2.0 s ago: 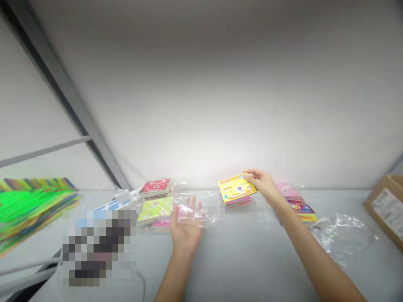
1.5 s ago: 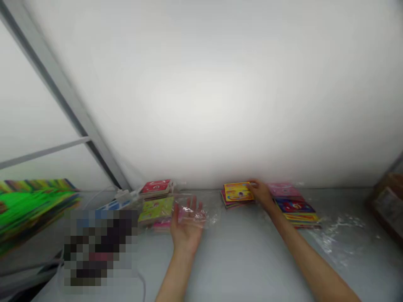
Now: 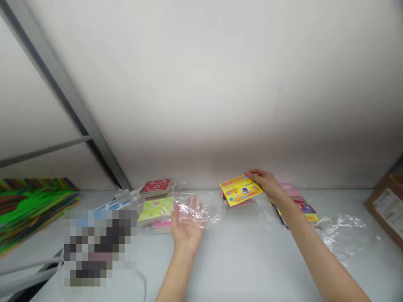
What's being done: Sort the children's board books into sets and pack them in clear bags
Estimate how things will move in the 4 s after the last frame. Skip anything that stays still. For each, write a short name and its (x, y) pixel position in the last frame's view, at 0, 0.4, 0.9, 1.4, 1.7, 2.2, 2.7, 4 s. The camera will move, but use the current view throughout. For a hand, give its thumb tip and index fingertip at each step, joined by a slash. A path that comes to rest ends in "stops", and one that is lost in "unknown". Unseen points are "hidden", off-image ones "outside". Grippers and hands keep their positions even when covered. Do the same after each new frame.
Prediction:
clear plastic bag: (193, 211) (191, 209) (188, 208) (185, 208) (189, 209) stops
yellow board book: (241, 190) (230, 200) (205, 208) (188, 210) stops
red board book: (241, 202) (241, 202) (241, 202) (241, 202) (241, 202) (241, 202) (235, 190) (237, 191)
left hand: (180, 205)/(189, 198) (182, 205)/(188, 197) (183, 204)/(191, 195) (189, 204)/(195, 197) stops
right hand: (246, 174)/(245, 176) (235, 186)/(236, 186) (220, 195)/(220, 193) (213, 201)/(207, 195) (223, 191)/(217, 187) (245, 188)/(245, 187) (245, 196)/(246, 193) (250, 190)/(249, 186)

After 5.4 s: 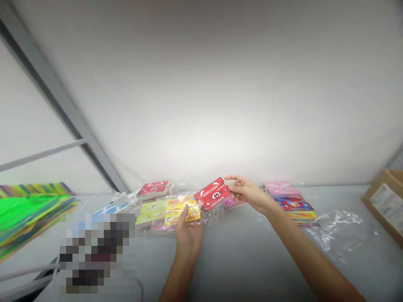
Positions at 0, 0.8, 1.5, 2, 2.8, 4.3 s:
yellow board book: (181, 211) (177, 211) (168, 213) (171, 211) hidden hidden
red board book: (212, 194) (206, 200) (192, 205) (195, 207) hidden (200, 209)
pink board book: (233, 201) (233, 201) (233, 201) (233, 201) (234, 196) (235, 189)
left hand: (191, 206)/(191, 199) (192, 205)/(192, 201) (198, 205)/(198, 205) (205, 207)/(205, 209) unknown
right hand: (226, 188)/(224, 180) (220, 196)/(219, 194) (212, 204)/(211, 211) (215, 202)/(227, 216) (238, 185)/(236, 186) (244, 185)/(244, 187)

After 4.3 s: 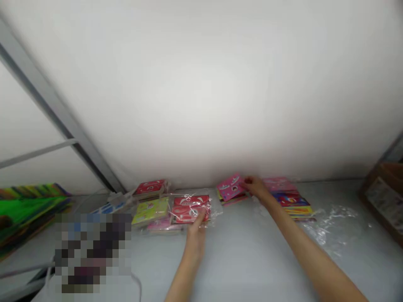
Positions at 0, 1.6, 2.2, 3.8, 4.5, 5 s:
clear plastic bag: (186, 210) (180, 211) (182, 213) (188, 218) (182, 221) (181, 210)
red board book: (191, 209) (171, 214) (174, 215) hidden hidden hidden
pink board book: (231, 187) (194, 207) (198, 209) (198, 215) (190, 220) (186, 208)
left hand: (204, 209)/(205, 204) (207, 207)/(208, 205) (211, 208)/(212, 205) (218, 221)/(211, 212) (218, 222)/(212, 210) (198, 207)/(195, 197)
right hand: (240, 183)/(241, 185) (214, 207)/(206, 208) (217, 204)/(223, 220) (215, 203)/(220, 208) (216, 207)/(219, 211) (228, 185)/(226, 188)

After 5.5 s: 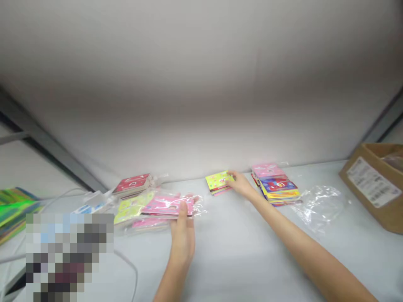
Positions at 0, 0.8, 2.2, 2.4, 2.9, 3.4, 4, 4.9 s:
clear plastic bag: (165, 206) (165, 207) (163, 214) (162, 214) (162, 216) (163, 218) (163, 218) (168, 214)
pink board book: (168, 205) (169, 204) (154, 216) (153, 217) hidden hidden hidden hidden
lime green board book: (219, 180) (223, 169) (187, 205) (188, 206) (168, 214) (168, 215) (168, 216) (169, 211)
left hand: (183, 201)/(183, 193) (182, 199)/(185, 195) (184, 202)/(177, 188) (183, 201)/(173, 189) (192, 206)/(175, 191) (194, 206)/(177, 192) (196, 206)/(182, 193) (193, 203)/(185, 194)
right hand: (228, 181)/(225, 175) (234, 167)/(231, 165) (202, 199)/(195, 201) (206, 190)/(201, 190) (200, 198)/(191, 201) (205, 191)/(194, 198) (210, 188)/(201, 195) (225, 175)/(223, 176)

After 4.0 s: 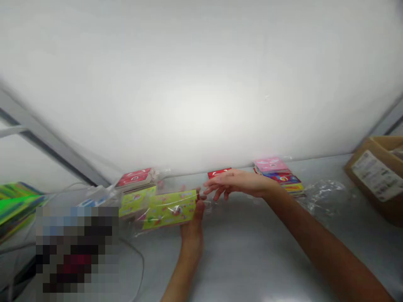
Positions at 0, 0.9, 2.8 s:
right hand: (213, 182)/(203, 189) (227, 169)/(224, 169) (233, 171)/(232, 168)

